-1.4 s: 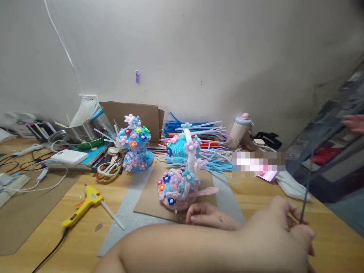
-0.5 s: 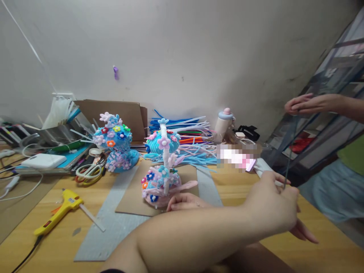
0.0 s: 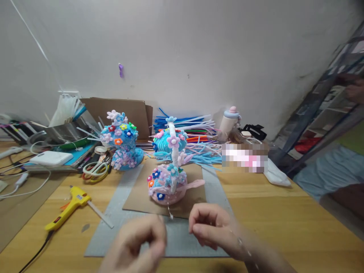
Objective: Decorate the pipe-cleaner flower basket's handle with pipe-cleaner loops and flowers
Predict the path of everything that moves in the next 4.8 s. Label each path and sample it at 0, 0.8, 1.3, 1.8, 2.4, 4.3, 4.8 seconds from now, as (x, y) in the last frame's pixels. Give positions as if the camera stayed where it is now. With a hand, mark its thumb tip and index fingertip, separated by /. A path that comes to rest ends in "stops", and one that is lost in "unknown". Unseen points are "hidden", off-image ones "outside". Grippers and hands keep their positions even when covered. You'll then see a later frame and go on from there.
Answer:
clear bead string: (171, 215) (135, 250) (161, 253) (221, 207) (187, 97) (133, 94) (127, 99)
left hand: (172, 239)/(173, 261) (161, 192)/(175, 186) (160, 180)/(182, 177) (153, 164)/(160, 167) (154, 131)/(153, 131) (124, 96)/(130, 94) (138, 105)/(140, 103)
right hand: (191, 229)/(193, 232) outside unknown

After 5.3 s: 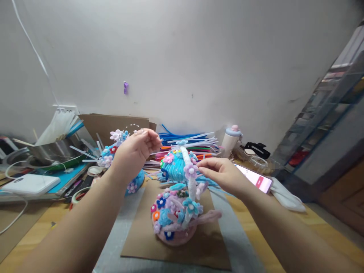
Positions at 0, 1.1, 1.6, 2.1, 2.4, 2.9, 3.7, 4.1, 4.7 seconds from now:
clear bead string: (136, 129) (171, 163) (174, 159) (176, 161) (177, 159) (180, 159) (215, 153) (223, 144) (212, 109)
pink pipe-cleaner flower basket with white handle: (176, 203) (176, 203) (177, 203) (176, 204) (176, 203) (177, 203) (178, 202) (187, 199) (187, 199)
left hand: (150, 133)/(156, 137) (180, 169)/(177, 171) (184, 174)/(184, 163) (180, 177)/(178, 150) (178, 178)/(181, 149) (178, 171)/(182, 150) (173, 162)/(177, 157) (196, 146)/(199, 138) (217, 121)/(214, 120)
right hand: (198, 169)/(193, 171) (183, 173)/(177, 171) (182, 174)/(176, 166) unknown

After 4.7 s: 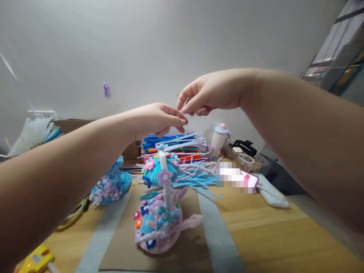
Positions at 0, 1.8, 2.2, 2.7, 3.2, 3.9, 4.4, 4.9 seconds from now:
clear bead string: (183, 114) (232, 102) (209, 161) (211, 170) (214, 174) (205, 177) (200, 179) (200, 181)
left hand: (187, 127)/(186, 125) (200, 154)/(202, 147) (182, 154)/(194, 133) (168, 162)/(191, 139) (168, 190)/(167, 194) (159, 196)/(154, 200) (144, 193)/(145, 200) (149, 183)/(149, 185)

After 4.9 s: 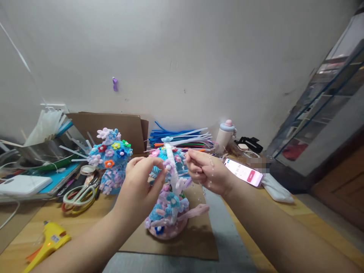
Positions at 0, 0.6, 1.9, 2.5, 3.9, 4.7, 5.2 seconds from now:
clear bead string: (211, 170) (212, 169) (239, 167) (234, 172) (230, 201) (230, 200) (249, 166)
left hand: (162, 170)/(163, 172) (174, 153)/(173, 156) (171, 159)/(170, 162) (183, 167)/(177, 164) unknown
right hand: (188, 150)/(189, 162) (189, 150)/(190, 161) (209, 141)/(211, 152) (206, 146)/(195, 153) (210, 164)/(191, 160) (209, 164)/(191, 160) (224, 139)/(205, 142)

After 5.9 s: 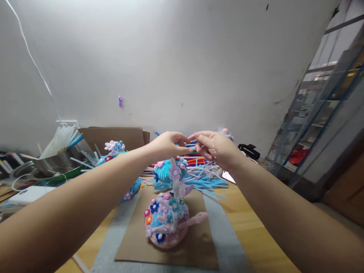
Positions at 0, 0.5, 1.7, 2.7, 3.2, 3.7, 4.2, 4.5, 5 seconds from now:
clear bead string: (213, 146) (197, 116) (72, 136) (119, 187) (126, 164) (122, 166) (121, 193) (129, 198) (118, 190)
left hand: (193, 151)/(191, 148) (179, 130)/(177, 132) (81, 126)/(88, 123) (145, 167)/(150, 175) (152, 151)/(150, 157) (138, 159)/(139, 162) (137, 179)/(138, 184) (141, 184)/(142, 188) (126, 174)/(129, 179)
right hand: (193, 133)/(189, 140) (190, 111)/(188, 113) (151, 155)/(152, 155) (161, 162)/(165, 165) (168, 161)/(171, 161) (173, 163)/(173, 162) (185, 175)/(174, 183) (179, 175)/(168, 186) (174, 183)/(168, 188)

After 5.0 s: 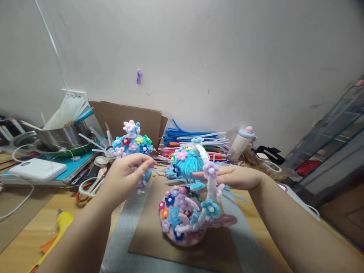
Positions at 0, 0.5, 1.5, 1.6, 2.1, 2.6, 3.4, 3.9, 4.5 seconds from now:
clear bead string: (142, 179) (87, 176) (163, 183) (165, 180) (187, 183) hidden hidden hidden hidden
pink pipe-cleaner flower basket with white handle: (187, 202) (186, 201) (189, 202) (189, 202) (191, 202) (194, 202) stops
left hand: (153, 162)/(153, 167) (108, 141)/(112, 146) (169, 177)/(170, 180) (170, 177)/(168, 178) (194, 186)/(195, 189) (196, 186)/(200, 181) (214, 182)/(206, 177) (210, 179)/(209, 178) (205, 159)/(198, 162)
right hand: (213, 180)/(201, 184) (206, 178)/(186, 171) (207, 185)/(182, 170) (205, 186)/(181, 170) (205, 192)/(182, 170) (205, 197)/(190, 187) (205, 190)/(202, 188) (200, 189)/(203, 185) (207, 194)/(199, 187)

